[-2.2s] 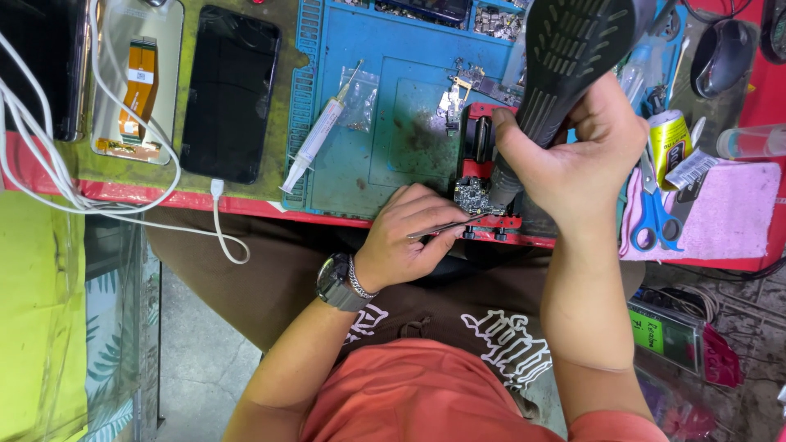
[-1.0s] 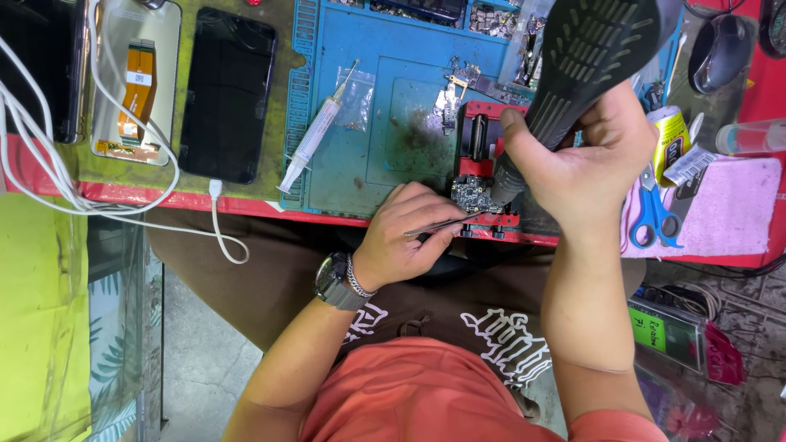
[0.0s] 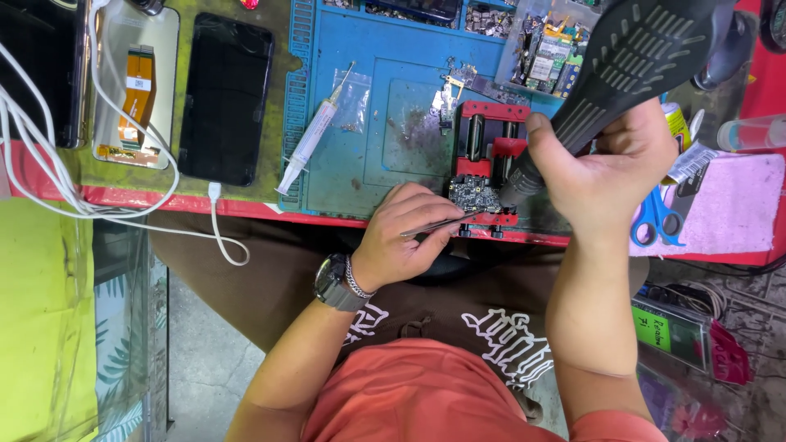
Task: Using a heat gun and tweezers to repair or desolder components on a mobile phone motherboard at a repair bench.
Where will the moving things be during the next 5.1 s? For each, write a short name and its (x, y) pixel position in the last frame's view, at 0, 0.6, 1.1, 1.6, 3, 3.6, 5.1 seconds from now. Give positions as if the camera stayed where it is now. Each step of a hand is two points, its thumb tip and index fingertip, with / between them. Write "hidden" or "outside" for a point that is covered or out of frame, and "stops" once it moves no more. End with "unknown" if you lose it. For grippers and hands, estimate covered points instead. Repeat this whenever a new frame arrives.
black hot air gun: (602, 101) (669, 170) (672, 200) (671, 220) (624, 334) (580, 336) (544, 327)
right hand: (537, 112)/(578, 131) (646, 153)/(690, 160) (653, 182)/(683, 184) (651, 203)/(679, 198) (590, 317)/(644, 324) (549, 330)/(609, 346) (523, 337)/(573, 339)

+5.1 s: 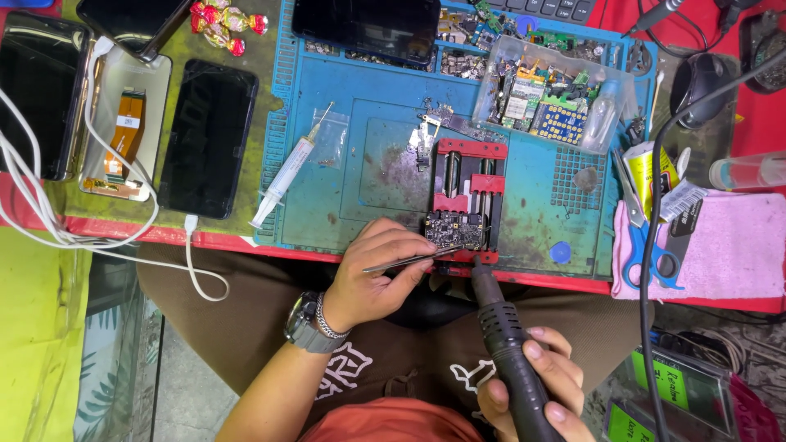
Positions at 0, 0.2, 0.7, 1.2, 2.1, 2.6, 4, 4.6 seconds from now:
right hand: (497, 389)/(550, 394) (496, 386)/(541, 371) (496, 379)/(551, 401) (493, 379)/(549, 402) (493, 380)/(549, 401) (490, 381)/(549, 402) (495, 377)/(551, 398) (504, 374)/(560, 391)

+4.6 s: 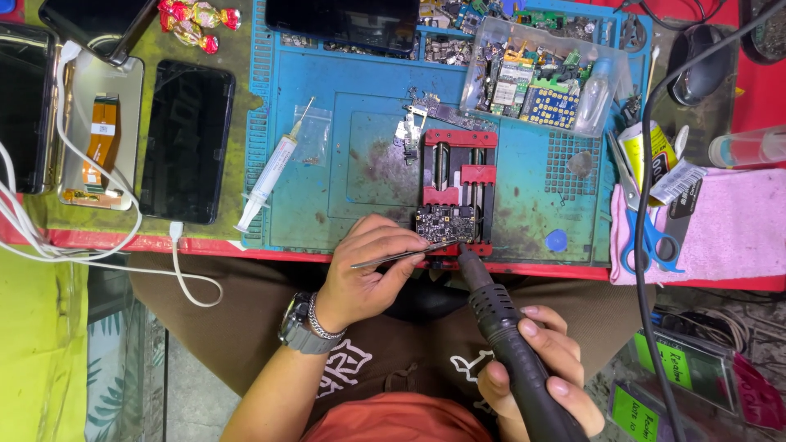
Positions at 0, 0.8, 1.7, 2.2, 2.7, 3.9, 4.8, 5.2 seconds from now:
black hot air gun: (521, 363) (527, 364) (624, 338) (621, 337) (623, 343) (639, 350) (634, 346) (624, 355)
metal tweezers: (400, 255) (398, 255) (400, 245) (479, 233) (505, 222) (521, 184) (506, 192) (494, 220)
left hand: (422, 257)/(424, 249) (422, 257)/(424, 249) (428, 246)/(427, 234) (497, 234)/(498, 224) (512, 226)/(510, 215) (520, 200)/(503, 210) (509, 203)/(490, 218) (503, 220)/(498, 208)
right hand: (499, 370)/(557, 386) (504, 370)/(565, 390) (621, 333)/(664, 348) (615, 341)/(656, 346) (615, 357)/(657, 356) (631, 364)/(673, 358) (641, 363)/(671, 342) (627, 393)/(701, 380)

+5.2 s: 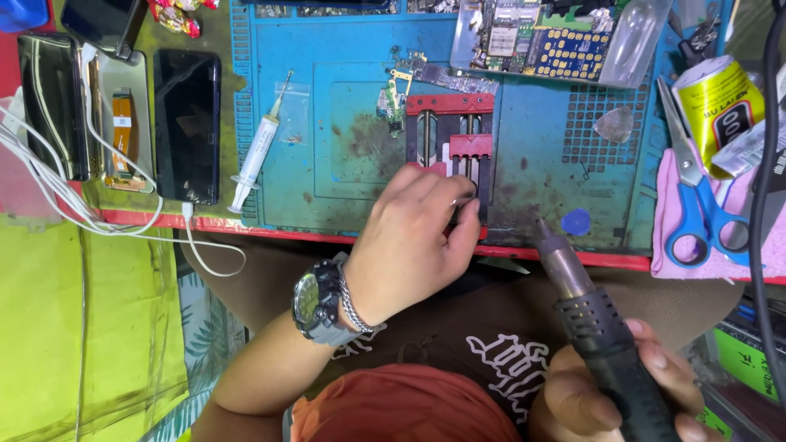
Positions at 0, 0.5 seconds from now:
black hot air gun: (618, 372) (620, 389)
metal tweezers: (461, 205) (458, 224)
left hand: (471, 205)/(467, 190) (469, 217)/(469, 212)
right hand: (616, 416)/(709, 421) (618, 401)/(672, 378)

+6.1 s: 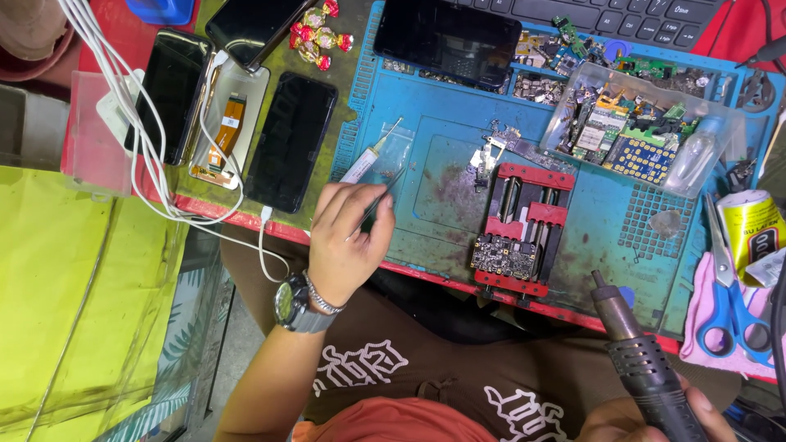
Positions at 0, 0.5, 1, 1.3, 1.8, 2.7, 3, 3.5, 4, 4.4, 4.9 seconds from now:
black hot air gun: hidden hidden (656, 406) (658, 416) (669, 367) (663, 337) (670, 335) (658, 331) (674, 344) (672, 357) (691, 318)
metal tweezers: (382, 198) (373, 234) (369, 237) (367, 242) (419, 255) (440, 258) (442, 259) stops
left hand: (386, 199)/(385, 189) (382, 229)/(383, 224) (381, 228)/(379, 222) (381, 233)/(381, 227) (435, 257)/(437, 246) (459, 262)/(460, 251) (459, 263)/(459, 253) (457, 260)/(458, 253) (462, 261)/(461, 256) (463, 263)/(465, 255) (466, 259)/(470, 248)

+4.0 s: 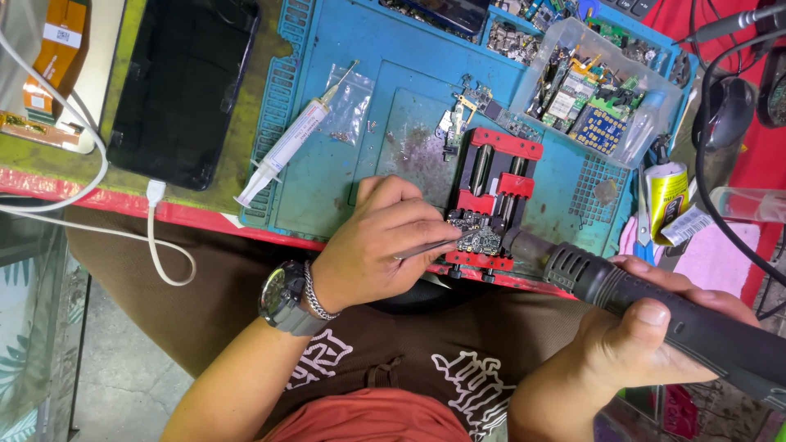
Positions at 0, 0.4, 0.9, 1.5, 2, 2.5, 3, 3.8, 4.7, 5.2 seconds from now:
black hot air gun: (669, 314) (668, 327) (694, 292) (694, 273) (690, 277) (688, 280) (690, 319) (698, 339) (698, 340) (696, 324)
metal tweezers: (435, 244) (432, 243) (433, 237) (437, 237) (435, 241) (429, 248) (435, 272) (496, 299) (498, 297) (453, 272)
left hand: (452, 242)/(455, 237) (452, 244)/(456, 235) (453, 239)/(462, 226) (456, 238)/(464, 227) (459, 241)/(465, 233) (456, 244)/(461, 240) (467, 254)/(467, 250) (497, 278)/(503, 278) (498, 284)/(502, 277) (468, 258)/(473, 248)
right hand: (652, 306)/(705, 304) (645, 310)/(700, 312) (650, 265)/(702, 264) (656, 244)/(696, 242) (662, 252)/(696, 248) (654, 256)/(695, 254) (665, 298)/(708, 294) (662, 313)/(706, 313) (663, 316)/(704, 315) (656, 301)/(700, 298)

